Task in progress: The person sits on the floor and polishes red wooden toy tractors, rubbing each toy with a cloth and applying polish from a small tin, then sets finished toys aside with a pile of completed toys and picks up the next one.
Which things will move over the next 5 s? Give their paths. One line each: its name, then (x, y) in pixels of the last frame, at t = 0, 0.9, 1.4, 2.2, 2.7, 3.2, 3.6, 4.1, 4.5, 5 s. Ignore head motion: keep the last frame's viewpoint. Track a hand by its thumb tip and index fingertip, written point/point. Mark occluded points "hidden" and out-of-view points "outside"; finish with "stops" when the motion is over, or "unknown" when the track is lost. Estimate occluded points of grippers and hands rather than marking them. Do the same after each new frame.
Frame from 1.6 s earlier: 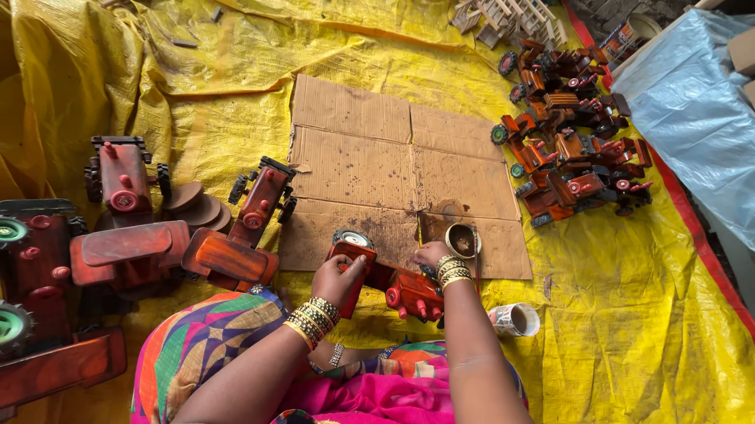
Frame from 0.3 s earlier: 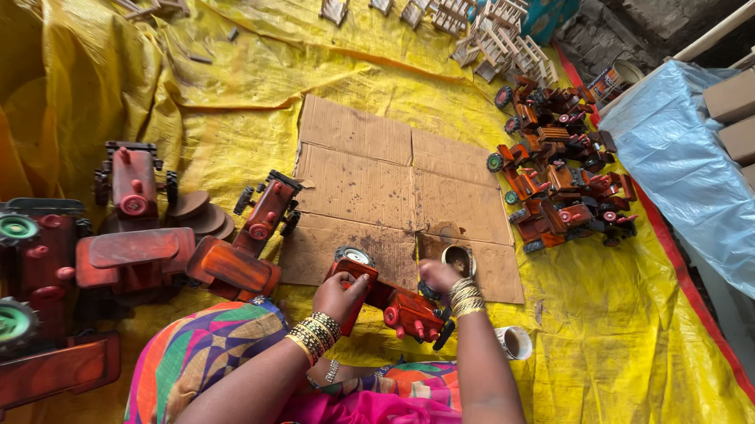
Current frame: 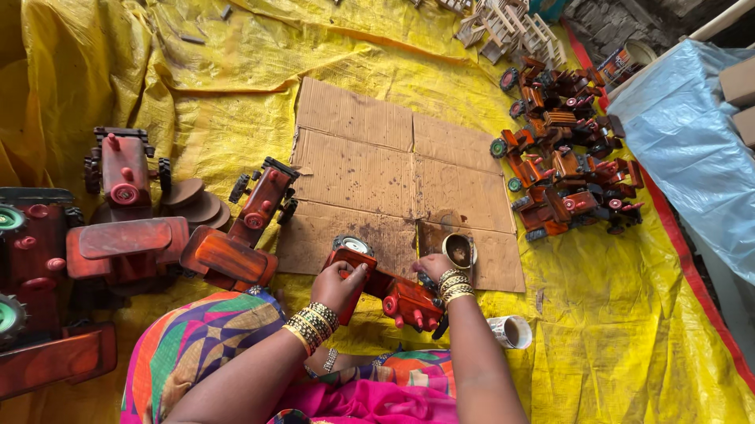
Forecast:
purple polishing cloth: (421, 273) (419, 262) (413, 270) (410, 277) (415, 264) (415, 281) (417, 280) (422, 269) (424, 275) (412, 288)
right hand: (411, 258)/(411, 265) (415, 258)/(425, 265) (406, 253)/(418, 255) (405, 265)/(417, 252) (407, 263)/(417, 263) (410, 268)/(420, 265) (414, 276)/(417, 274) (420, 268)/(423, 272) (421, 273)/(426, 272) (422, 268)/(424, 264)

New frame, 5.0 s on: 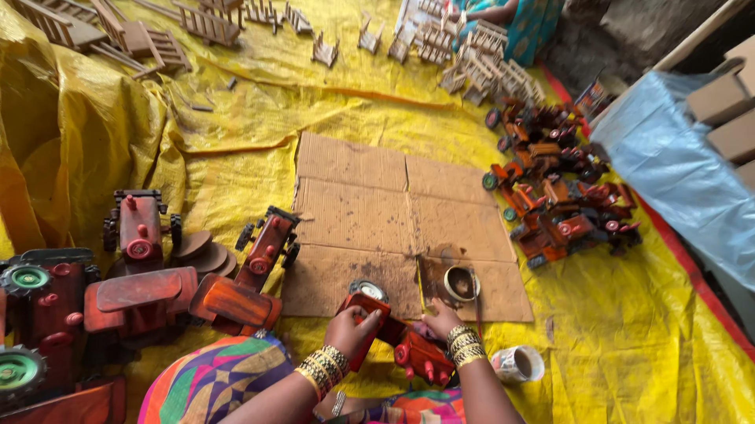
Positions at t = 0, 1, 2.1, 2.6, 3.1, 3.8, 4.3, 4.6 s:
red wooden toy tractor: (393, 333) (394, 332) (377, 321) (361, 322) (369, 316) (402, 321) (396, 320) (395, 324)
purple polishing cloth: (420, 326) (432, 311) (439, 335) (443, 321) (393, 318) hidden hidden hidden
left hand: (380, 315)/(365, 325) (383, 310)/(370, 317) (344, 306)/(346, 307) (324, 287)/(334, 293) (333, 284)/(356, 293) (328, 282)/(367, 288) (328, 283)/(372, 290) (325, 284)/(372, 299)
right hand: (427, 304)/(430, 301) (427, 302)/(427, 297) (450, 312)/(447, 320) (459, 301)/(456, 301) (399, 305)/(397, 304) (347, 311)/(347, 283) (343, 297)/(343, 257) (354, 336)/(349, 304)

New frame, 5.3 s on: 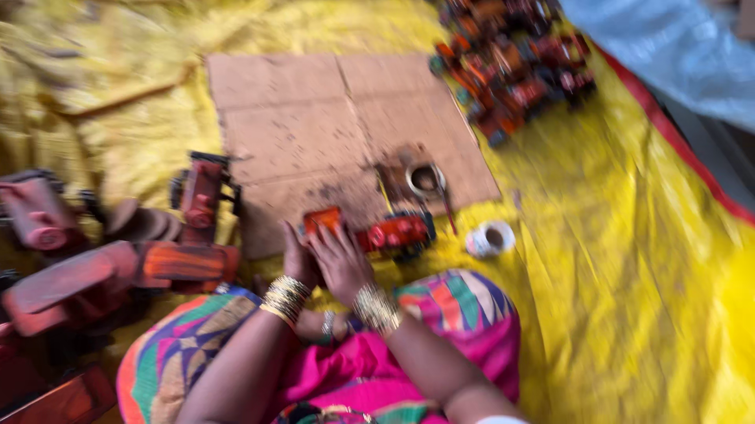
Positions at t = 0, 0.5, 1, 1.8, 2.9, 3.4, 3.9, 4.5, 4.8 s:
purple polishing cloth: hidden hidden (435, 244) (443, 242) (328, 192) (304, 237) (294, 236) (304, 228) (307, 226)
red-handled paintbrush: (445, 200) (445, 200) (445, 200) (445, 200) (445, 200) (445, 200) (442, 196) (444, 166) (450, 161)
left hand: (281, 223)/(331, 221) (269, 227)/(322, 228) (282, 226)/(306, 242) (285, 219)/(308, 228) (297, 212)/(354, 206) (291, 223)/(310, 220) (279, 222)/(295, 220) (289, 216)/(307, 216) (292, 213)/(310, 214)
right hand: (319, 261)/(314, 234) (303, 247)/(301, 220) (441, 211)/(442, 202) (459, 203)/(456, 198) (335, 188)/(328, 176) (393, 205)/(389, 199) (442, 217)/(449, 214) (451, 189)/(451, 188) (457, 185)/(450, 185)

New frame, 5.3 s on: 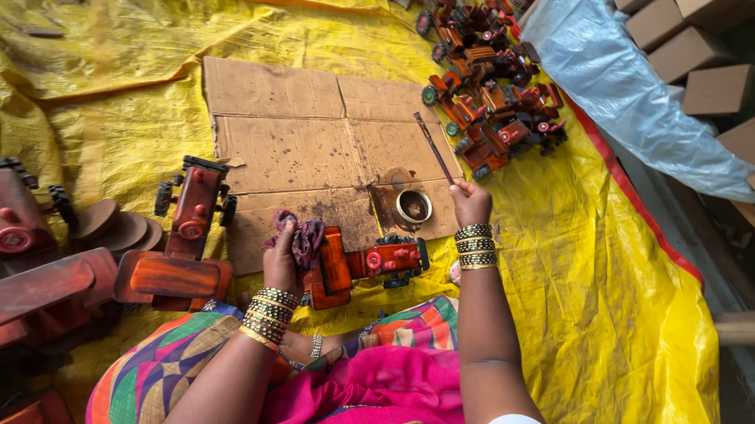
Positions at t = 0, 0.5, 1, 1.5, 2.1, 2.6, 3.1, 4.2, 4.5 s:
purple polishing cloth: (302, 238) (304, 235) (299, 239) (287, 253) (286, 253) (290, 251) (309, 247) (328, 294) (321, 264)
red-handled paintbrush: (435, 151) (434, 145) (434, 154) (434, 220) (416, 220) (418, 221) stops
left hand: (290, 224)/(304, 223) (291, 223)/(306, 226) (285, 225)/(299, 228) (272, 236)/(284, 237) (273, 236)/(285, 239) (276, 235)/(289, 239) (290, 228)/(310, 231) (292, 225)/(315, 238) (313, 240)/(319, 241)
right hand: (450, 186)/(452, 181) (457, 177)/(462, 172) (454, 183)/(457, 180) (438, 229)/(436, 231) (414, 242)/(423, 238) (412, 249)/(426, 240) (415, 224)/(416, 203) (347, 311)/(336, 300) (339, 272)/(334, 251)

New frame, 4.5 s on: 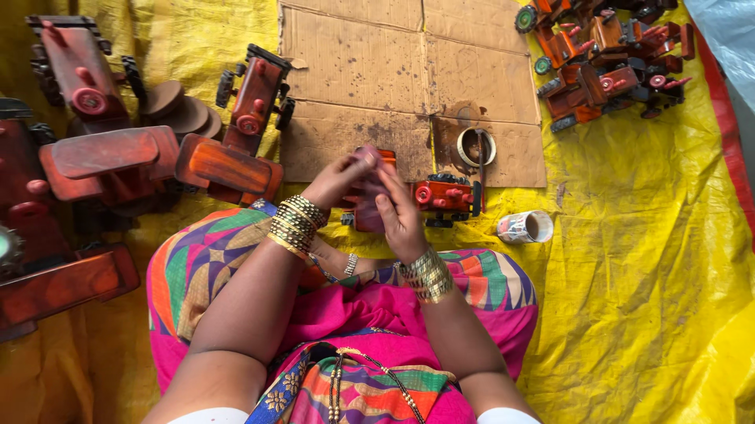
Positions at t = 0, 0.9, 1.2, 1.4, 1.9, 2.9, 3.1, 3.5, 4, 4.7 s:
purple polishing cloth: (369, 188) (331, 174) (325, 170) (326, 171) (329, 174) (322, 167) (340, 172) (352, 143) (433, 148) (385, 193)
left hand: (366, 162)/(371, 165) (351, 209)/(363, 197) (347, 196)/(344, 196) (344, 197)/(353, 195) (330, 201)/(327, 200) (339, 196)/(341, 191) (331, 190)/(330, 185) (346, 159)/(341, 155) (353, 155)/(353, 156) (356, 171)/(358, 168)
right hand: (387, 199)/(386, 177) (374, 188)/(376, 163) (367, 184)/(369, 160) (366, 183)/(367, 158) (368, 183)/(367, 159) (370, 182)/(368, 158) (371, 178)/(369, 155) (367, 162)/(376, 134) (451, 153)/(475, 126) (392, 212)/(383, 197)

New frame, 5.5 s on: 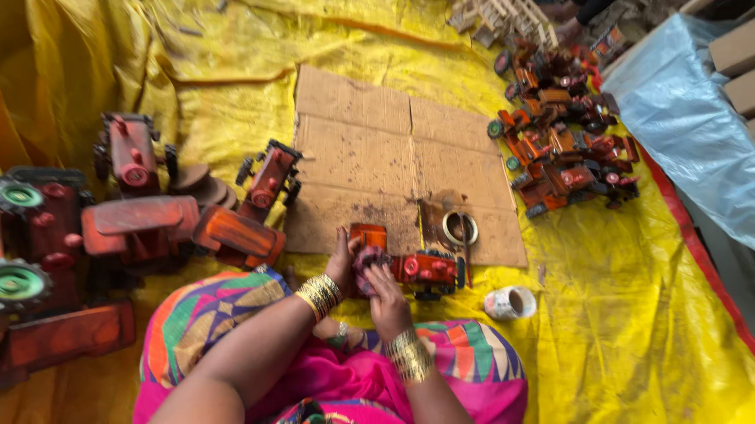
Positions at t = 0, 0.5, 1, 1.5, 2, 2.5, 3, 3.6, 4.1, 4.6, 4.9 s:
purple polishing cloth: (369, 266) (367, 237) (367, 214) (362, 228) (369, 264) (374, 256) (367, 219) (362, 219) (359, 262) (360, 259) (361, 239)
left hand: (336, 230)/(366, 239) (334, 217)/(368, 225) (341, 216)/(378, 225) (340, 220)/(377, 219) (349, 216)/(376, 230) (350, 217)/(375, 228) (352, 221)/(379, 222) (345, 223)/(371, 223) (343, 223)/(373, 232) (341, 221)/(369, 232) (349, 221)/(376, 221)
right hand: (376, 294)/(367, 271) (371, 262)/(367, 241) (371, 235)/(365, 213) (360, 242)/(366, 213) (374, 279)/(375, 250) (378, 271)/(379, 245) (370, 229)/(377, 202) (364, 229)/(370, 206) (363, 279)/(366, 250) (363, 280)/(365, 250) (363, 257)/(365, 223)

